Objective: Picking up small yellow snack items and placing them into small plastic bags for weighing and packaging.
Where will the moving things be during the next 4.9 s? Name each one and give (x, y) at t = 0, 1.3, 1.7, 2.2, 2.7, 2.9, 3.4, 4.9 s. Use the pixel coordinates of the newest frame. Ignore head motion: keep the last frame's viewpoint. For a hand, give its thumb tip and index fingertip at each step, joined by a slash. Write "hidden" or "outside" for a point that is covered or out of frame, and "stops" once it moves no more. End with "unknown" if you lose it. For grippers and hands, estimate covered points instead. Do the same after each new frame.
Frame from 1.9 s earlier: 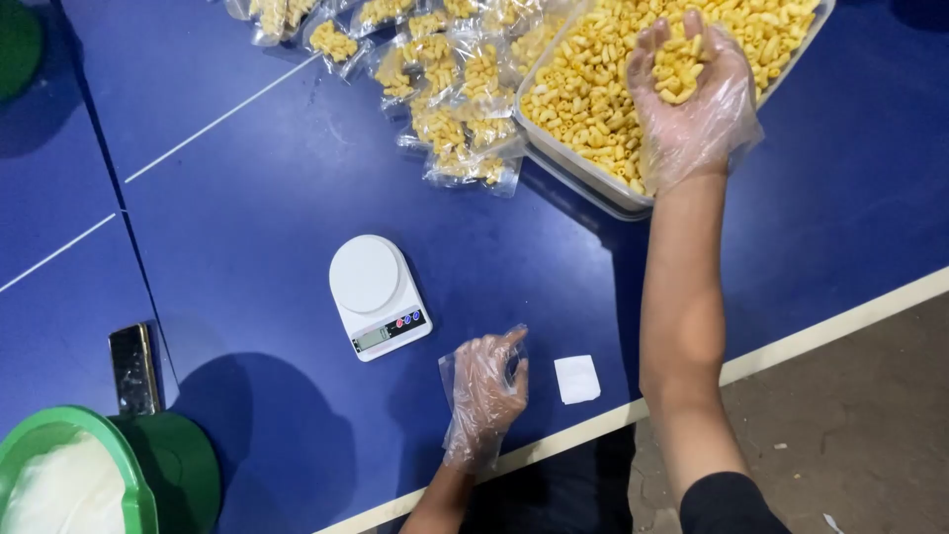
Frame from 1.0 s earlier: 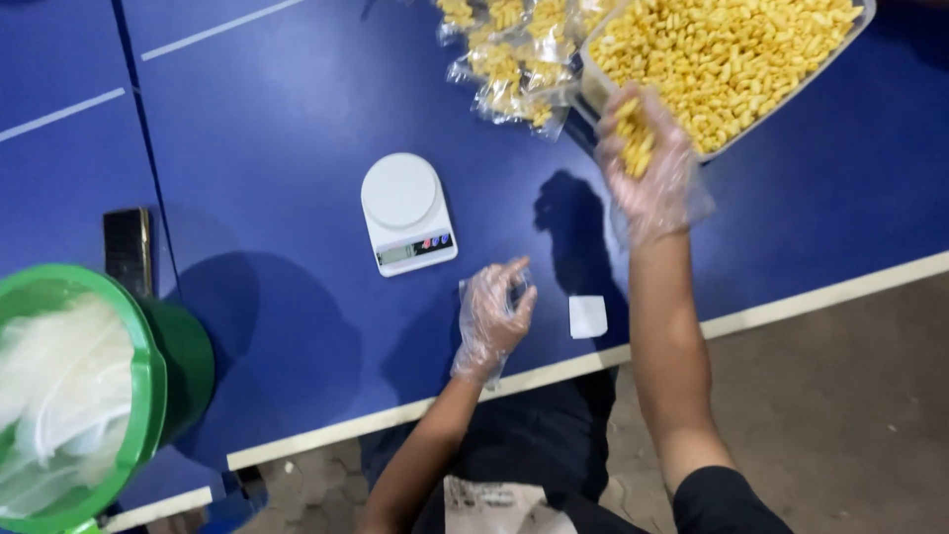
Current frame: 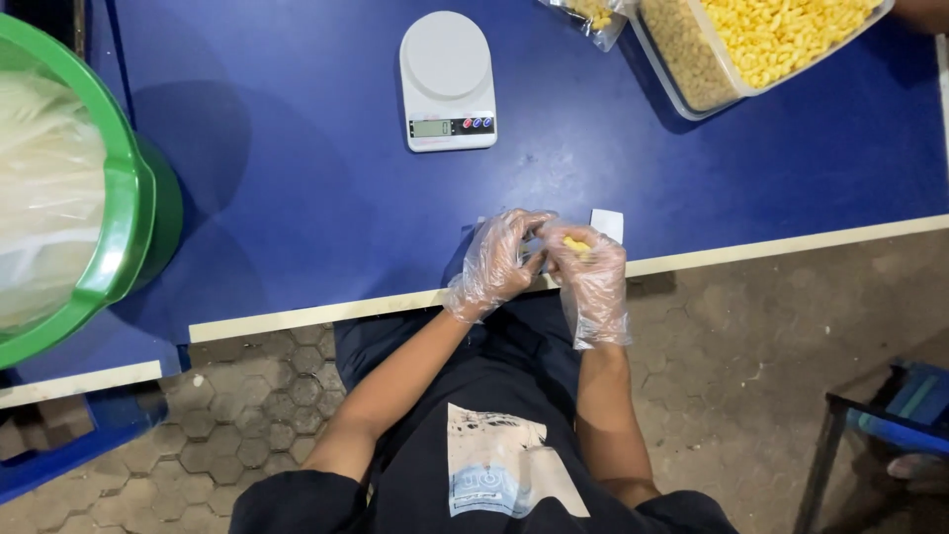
small clear plastic bag: (528, 246) (535, 270) (528, 287) (523, 297) (517, 307) stops
handful of yellow snack pieces: (572, 248) (585, 272) (561, 280) (536, 296) (533, 304) (535, 300) (549, 298) hidden
left hand: (552, 246)/(551, 221) (570, 283)/(549, 257) (557, 301)/(551, 274) (545, 317)/(542, 291) (539, 329)/(555, 304) (526, 329)/(549, 302) (530, 323)/(555, 295) (540, 340)/(562, 289)
right hand: (542, 236)/(545, 232) (559, 258)/(559, 264) (531, 290)/(528, 288) (546, 301)/(547, 297) (518, 303)/(529, 299) (533, 308)/(537, 298) (524, 309)/(519, 302) (544, 328)/(537, 300)

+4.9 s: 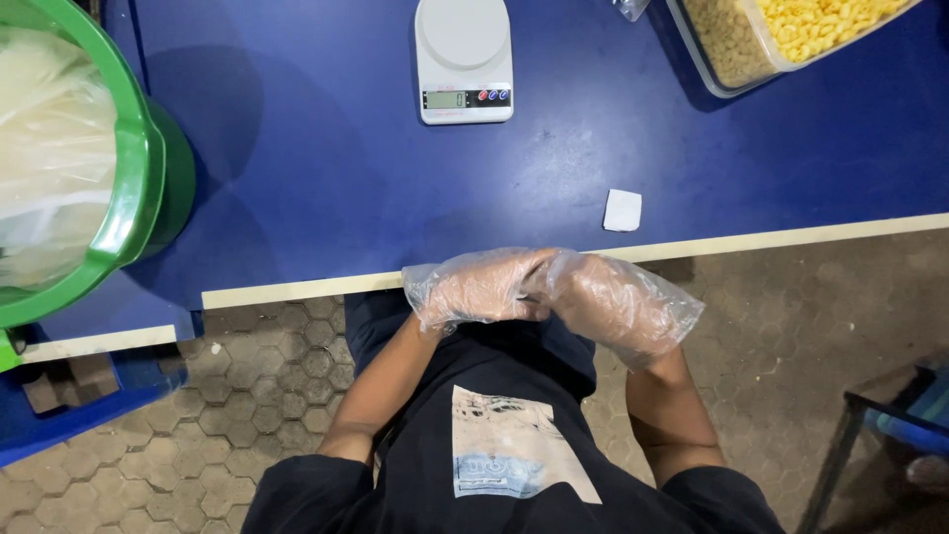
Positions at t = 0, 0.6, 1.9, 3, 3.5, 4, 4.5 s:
small clear plastic bag: (531, 282) (525, 267) (542, 253) (545, 262) (546, 270) (547, 296) (534, 284)
handful of yellow snack pieces: hidden hidden (598, 245) (592, 258) (577, 278) (574, 288) (577, 294)
left hand: (551, 318)/(576, 267) (543, 305)/(533, 254) (577, 268)/(555, 238) (570, 279)/(559, 249) (577, 282)/(561, 261) (589, 306)/(569, 302) (564, 297)/(546, 278)
right hand: (555, 305)/(550, 276) (596, 302)/(570, 261) (597, 209)/(581, 202) (579, 238)/(571, 225) (568, 254)/(547, 239) (548, 280)/(544, 267) (569, 272)/(545, 260)

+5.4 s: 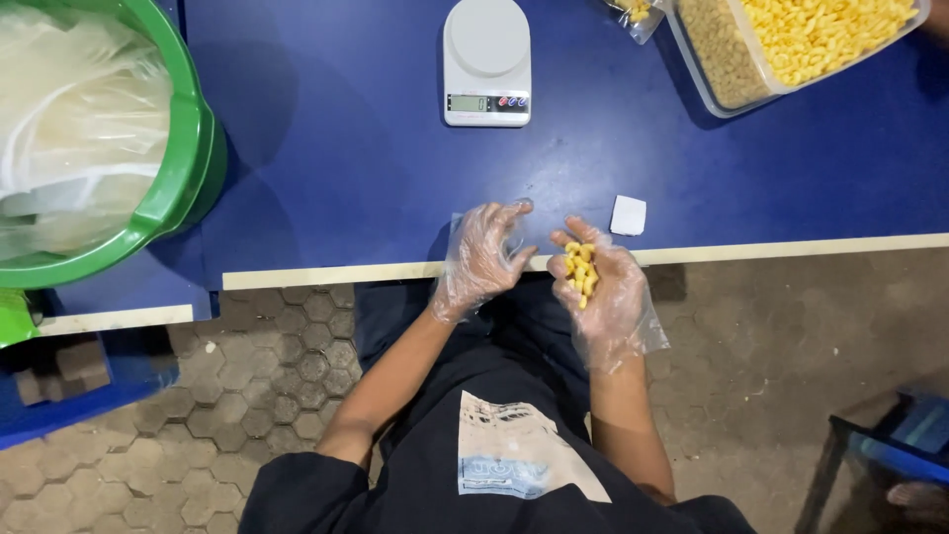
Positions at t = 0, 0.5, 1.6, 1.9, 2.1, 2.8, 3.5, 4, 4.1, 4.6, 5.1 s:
handful of yellow snack pieces: (581, 270) (561, 262) (540, 248) (553, 245) (559, 245) (544, 250) (544, 258) (558, 243) (562, 245) (552, 248) (567, 242)
left hand: (540, 247)/(530, 207) (550, 232)/(548, 204) (534, 225)/(533, 206) (532, 221)/(533, 202) (533, 224)/(537, 199) (535, 219)/(534, 202) (531, 214)/(536, 201) (540, 227)/(538, 200) stops
right hand: (600, 247)/(570, 223) (564, 243)/(545, 229) (535, 232)/(532, 226) (542, 233)/(537, 223) (547, 228)/(536, 220) (547, 226)/(526, 224) (528, 235)/(526, 229) (565, 223)/(544, 220) (571, 228)/(555, 226) (543, 233)/(545, 220) (571, 223)/(550, 203)

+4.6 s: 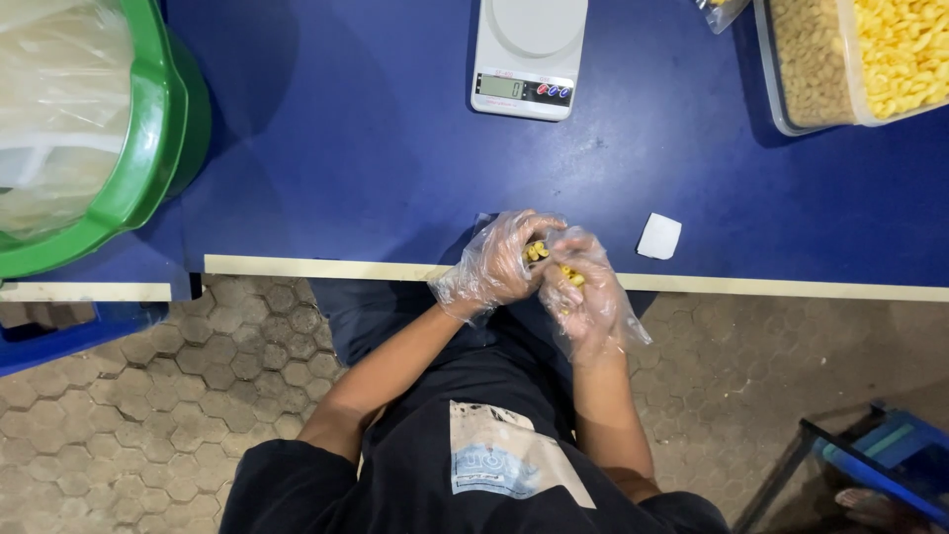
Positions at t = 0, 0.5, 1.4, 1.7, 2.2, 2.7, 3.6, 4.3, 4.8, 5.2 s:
small clear plastic bag: (529, 251) (530, 250) (531, 250) (531, 250) (524, 254) (526, 249) (522, 263) (553, 289) (523, 234) (532, 238)
handful of yellow snack pieces: (569, 273) (587, 271) (588, 260) (580, 270) (559, 280) (531, 249) hidden hidden hidden (523, 237)
left hand: (561, 263)/(566, 228) (566, 259)/(562, 224) (568, 256)/(563, 229) (566, 259)/(564, 227) (553, 257)/(548, 241) (566, 262)/(560, 221) (585, 297)/(620, 238) (593, 314)/(605, 267) (568, 237)/(550, 219) (565, 244)/(549, 225)
right hand: (563, 253)/(567, 241) (596, 249)/(576, 223) (603, 240)/(588, 207) (579, 250)/(578, 214) (553, 247)/(552, 235) (608, 236)/(593, 219) (619, 309)/(583, 300) (578, 275)/(591, 266) (650, 280)/(632, 253) (659, 223)/(642, 199)

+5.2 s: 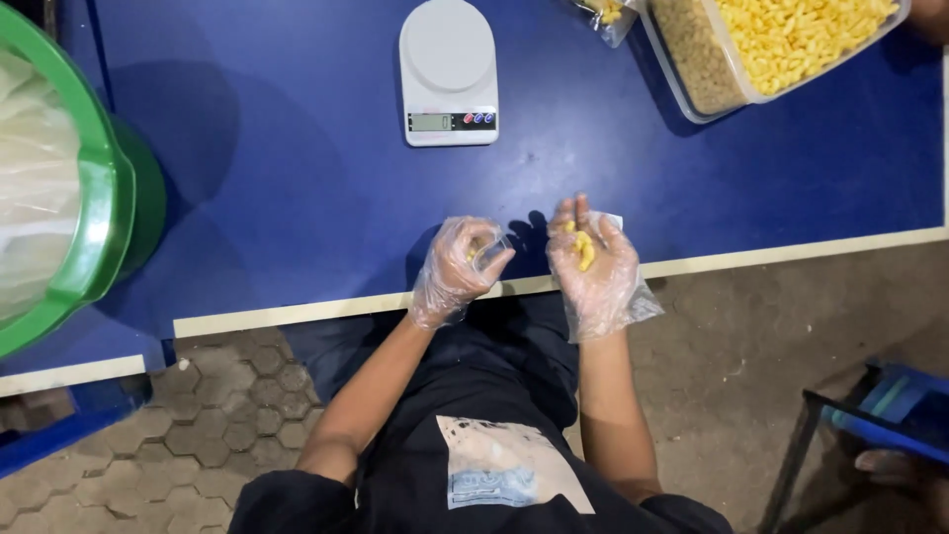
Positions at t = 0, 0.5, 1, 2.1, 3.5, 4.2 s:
right hand: (599, 217)/(580, 198) (555, 226)/(541, 207) (514, 250)/(512, 228) (519, 250)/(519, 233) (556, 220)/(547, 202) (501, 250)/(502, 229)

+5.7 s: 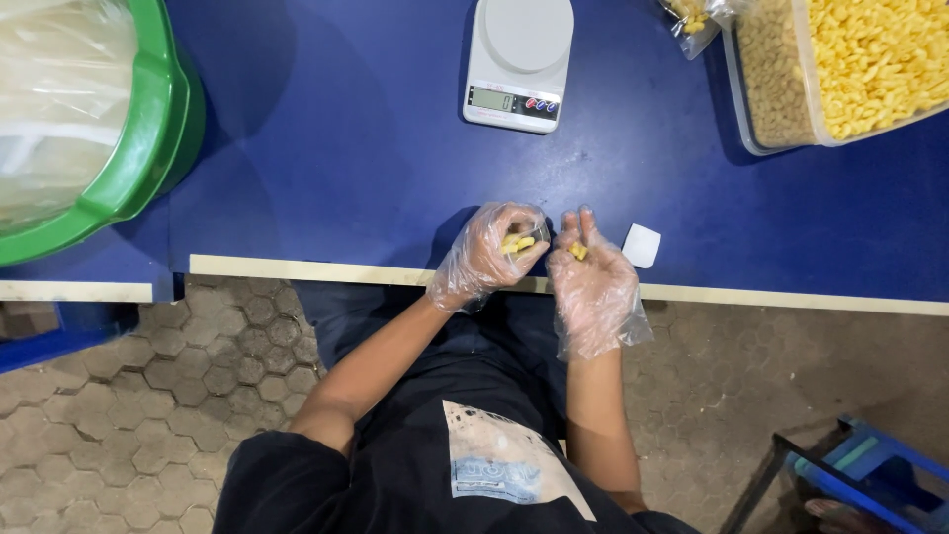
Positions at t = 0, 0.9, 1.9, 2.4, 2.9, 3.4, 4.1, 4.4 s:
small clear plastic bag: (520, 240) (520, 252) (495, 224) (552, 275) (546, 81) (538, 24) stops
handful of yellow snack pieces: (517, 243) (523, 252) (494, 230) (507, 156) (519, 87) (531, 23) stops
left hand: (549, 242)/(537, 223) (544, 248)/(542, 224) (483, 236)/(538, 176) (589, 327)/(608, 247) (580, 127)/(589, 35) (585, 97)/outside (462, 136)/(402, 35) (497, 68)/outside
right hand: (591, 240)/(584, 212) (542, 234)/(537, 203) (717, 270)/(643, 217) (536, 335)/(567, 300) (623, 300)/(628, 252) (623, 281)/(612, 257) (618, 81)/(631, 55) (615, 34)/(611, 32)

